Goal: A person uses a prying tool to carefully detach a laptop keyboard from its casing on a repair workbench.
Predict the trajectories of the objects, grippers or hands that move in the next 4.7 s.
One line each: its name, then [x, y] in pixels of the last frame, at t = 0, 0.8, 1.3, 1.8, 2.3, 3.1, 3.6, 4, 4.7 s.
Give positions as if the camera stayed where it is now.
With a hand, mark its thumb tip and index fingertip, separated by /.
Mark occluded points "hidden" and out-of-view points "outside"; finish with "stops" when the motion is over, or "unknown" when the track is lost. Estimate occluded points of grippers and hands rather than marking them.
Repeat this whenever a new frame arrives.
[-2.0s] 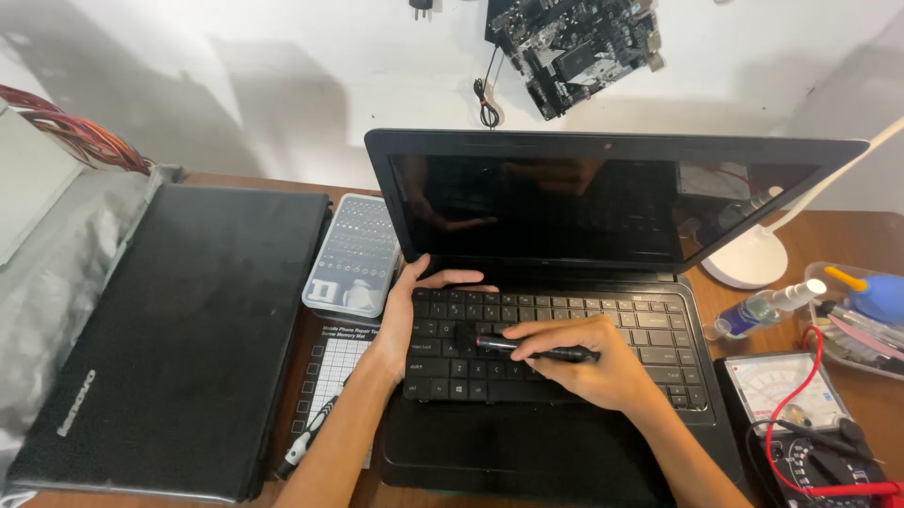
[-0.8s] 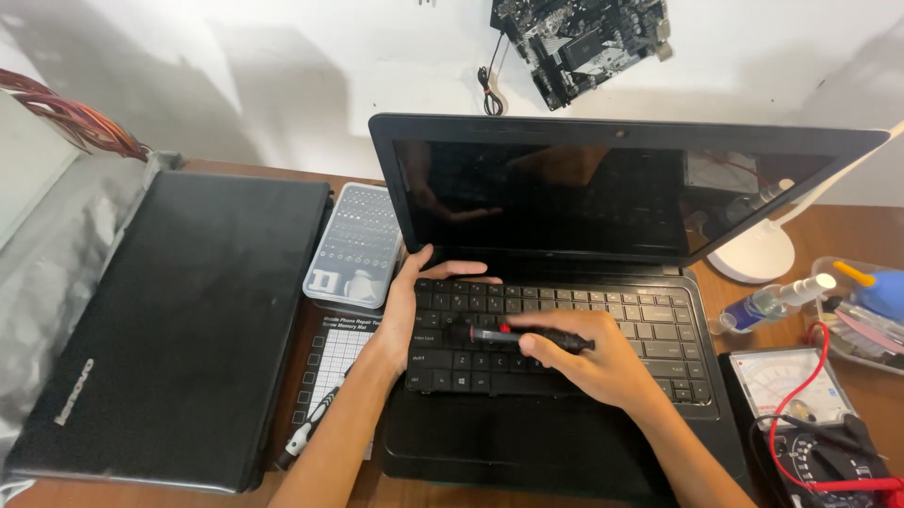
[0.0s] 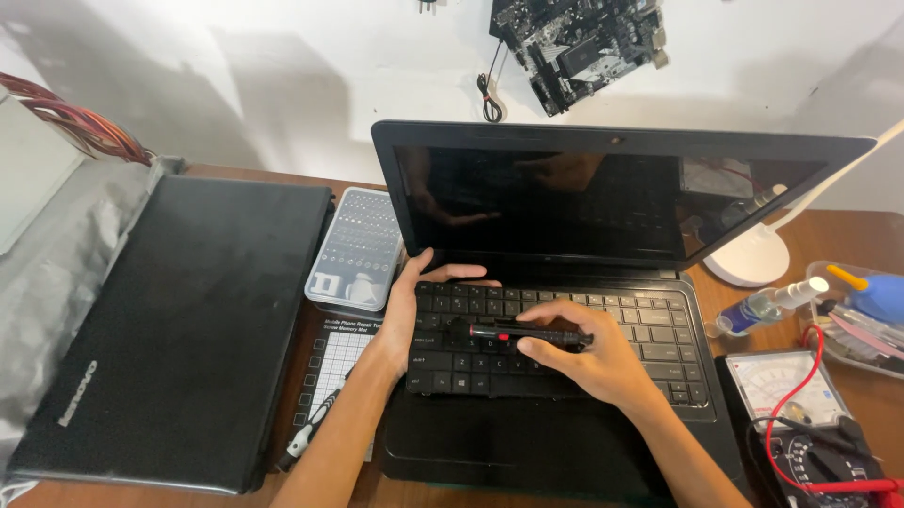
black pen-style cleaning brush with red slider: [518, 334] [520, 337] [509, 343] [513, 344] [521, 332] [528, 318] [531, 320] [537, 338] [513, 327]
right hand: [520, 342]/[516, 319] [523, 346]/[521, 323] [514, 354]/[510, 331] [512, 353]/[524, 342] [515, 342]/[526, 326] [532, 324]/[524, 310] [535, 324]/[525, 315] [538, 328]/[531, 330] [522, 344]/[507, 314]

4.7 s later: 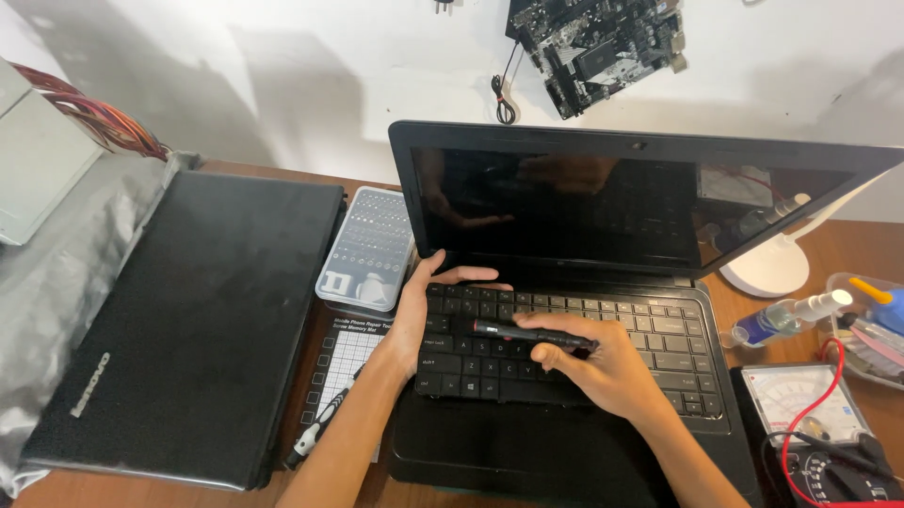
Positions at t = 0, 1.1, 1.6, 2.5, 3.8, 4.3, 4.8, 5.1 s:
black pen-style cleaning brush with red slider: [525, 334] [532, 357] [530, 367] [537, 351] [493, 311] [495, 307] [489, 303] [500, 300]
left hand: [448, 252]/[494, 276] [447, 252]/[495, 277] [447, 250]/[493, 277] [445, 249]/[499, 270] [432, 249]/[494, 273] [426, 247]/[493, 273] stops
right hand: [534, 352]/[520, 321] [537, 354]/[521, 345] [533, 363]/[517, 357] [543, 345]/[535, 344] [502, 306]/[496, 309] [505, 303]/[498, 299] [498, 305]/[492, 298] [510, 298]/[506, 299]

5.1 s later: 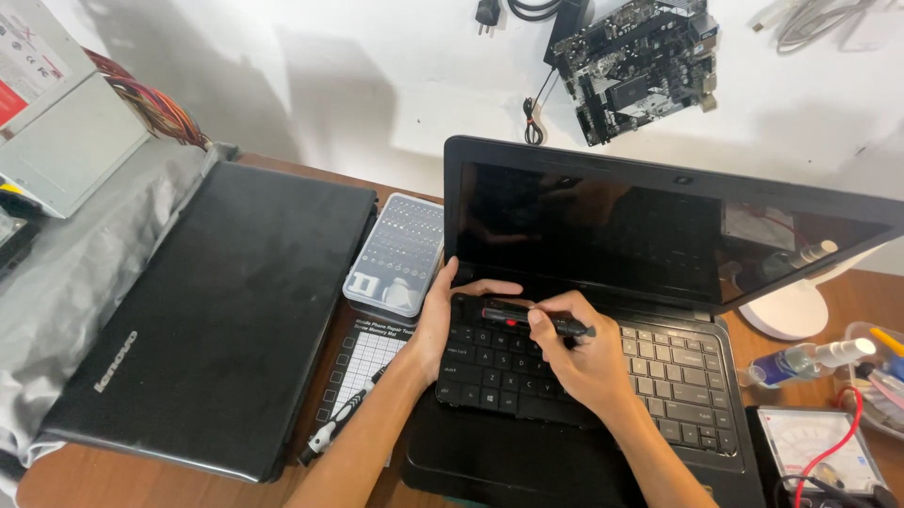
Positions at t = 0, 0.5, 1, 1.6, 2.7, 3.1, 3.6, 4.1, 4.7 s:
black pen-style cleaning brush with red slider: [525, 316] [522, 315] [560, 311] [566, 319] [532, 339] [517, 339] [517, 347] [557, 337] [537, 336]
right hand: [536, 315]/[532, 315] [526, 321]/[524, 309] [572, 295]/[569, 311] [581, 296]/[579, 322] [537, 314]/[542, 338] [522, 326]/[518, 334] [522, 327]/[526, 349] [567, 294]/[550, 303] [510, 360]/[537, 325]

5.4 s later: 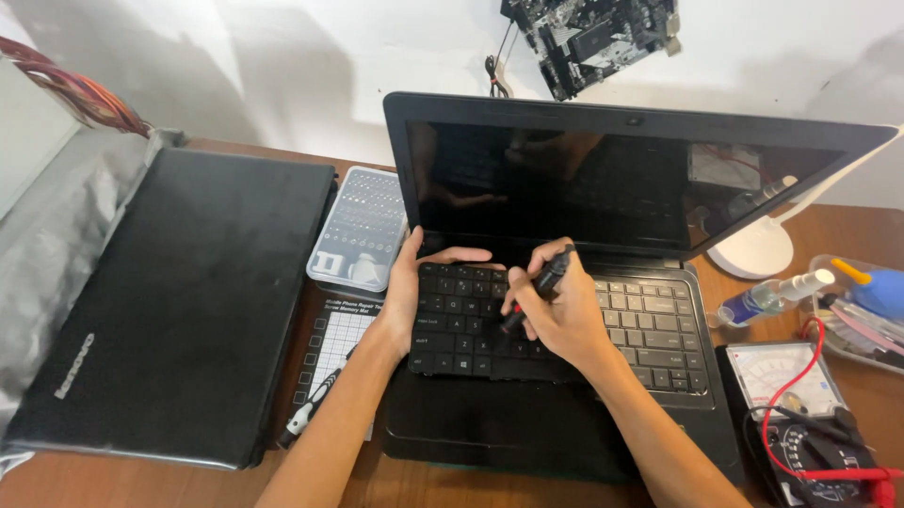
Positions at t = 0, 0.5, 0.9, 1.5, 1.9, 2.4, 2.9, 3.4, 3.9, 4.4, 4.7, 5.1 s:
black pen-style cleaning brush with red slider: [534, 291] [533, 292] [548, 288] [549, 282] [540, 293] [528, 312] [550, 294] [547, 288] [540, 304] [527, 305] [521, 322] [525, 322]
right hand: [517, 272]/[530, 266] [514, 275]/[535, 277] [529, 261]/[538, 266] [514, 268]/[526, 266] [508, 285]/[496, 279] [503, 311]/[479, 304] [519, 278]/[510, 289] [517, 271]/[517, 290] [500, 292]/[511, 317] [483, 308]/[497, 294] [481, 341]/[481, 330] [493, 349]/[487, 342]

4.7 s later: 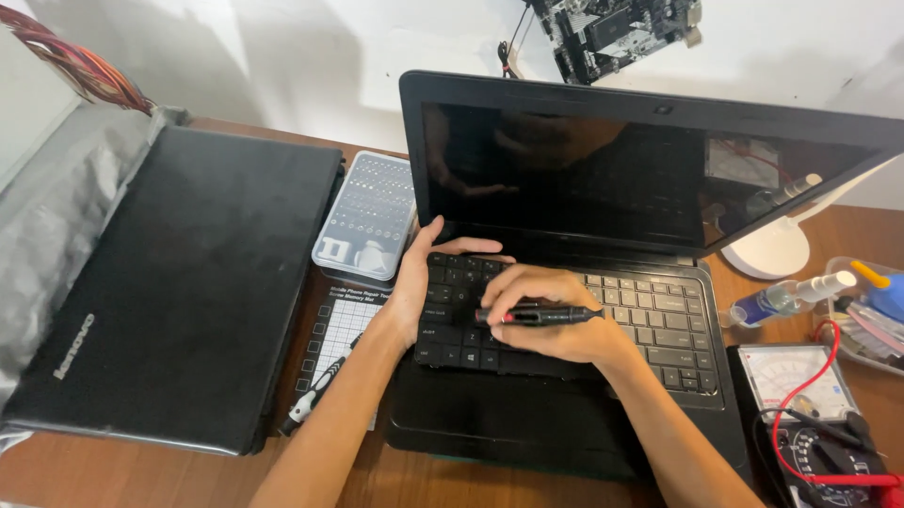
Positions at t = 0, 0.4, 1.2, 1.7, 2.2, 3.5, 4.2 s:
black pen-style cleaning brush with red slider: [531, 316] [536, 316] [509, 321] [488, 336] [521, 315] [557, 278] [557, 278]
right hand: [490, 335]/[490, 324] [501, 343]/[496, 335] [471, 343]/[462, 329] [451, 360]/[443, 342] [480, 331]/[477, 336] [520, 274]/[542, 310] [522, 271]/[545, 306]

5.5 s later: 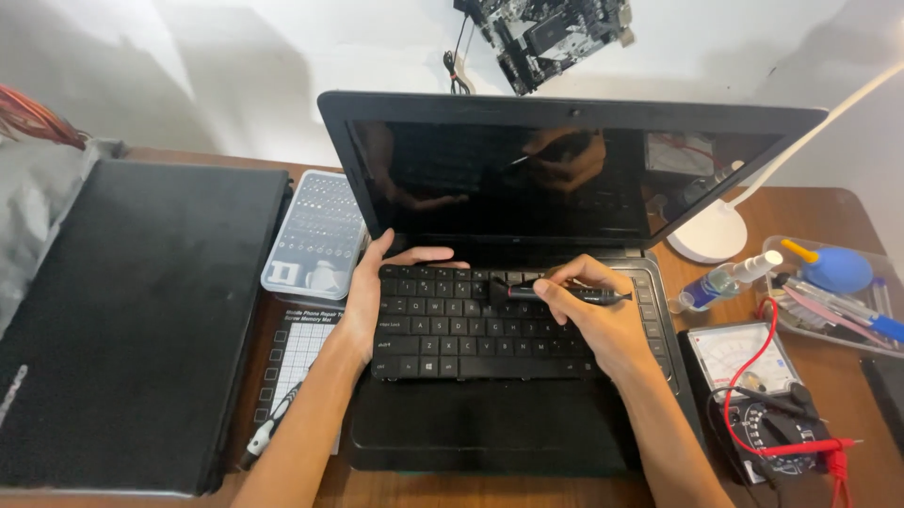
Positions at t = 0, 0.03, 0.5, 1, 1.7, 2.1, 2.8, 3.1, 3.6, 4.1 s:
black pen-style cleaning brush with red slider: [555, 294] [556, 293] [551, 282] [549, 290] [549, 313] [532, 312] [519, 312] [532, 309] [533, 324] [513, 325]
left hand: [393, 229]/[455, 253] [393, 228]/[455, 253] [395, 232]/[455, 256] [402, 236]/[456, 259] [381, 230]/[451, 265] [402, 242]/[436, 254] [442, 272]/[437, 281] [440, 280]/[442, 286] [444, 278]/[450, 277] [443, 279]/[449, 277]
right hand: [539, 286]/[548, 291] [539, 285]/[549, 290] [535, 268]/[545, 282] [531, 272]/[542, 287] [523, 286]/[536, 311] [507, 302]/[516, 313] [499, 313]/[507, 308] [518, 289]/[520, 311] [509, 321]/[519, 326] [493, 329]/[498, 322]

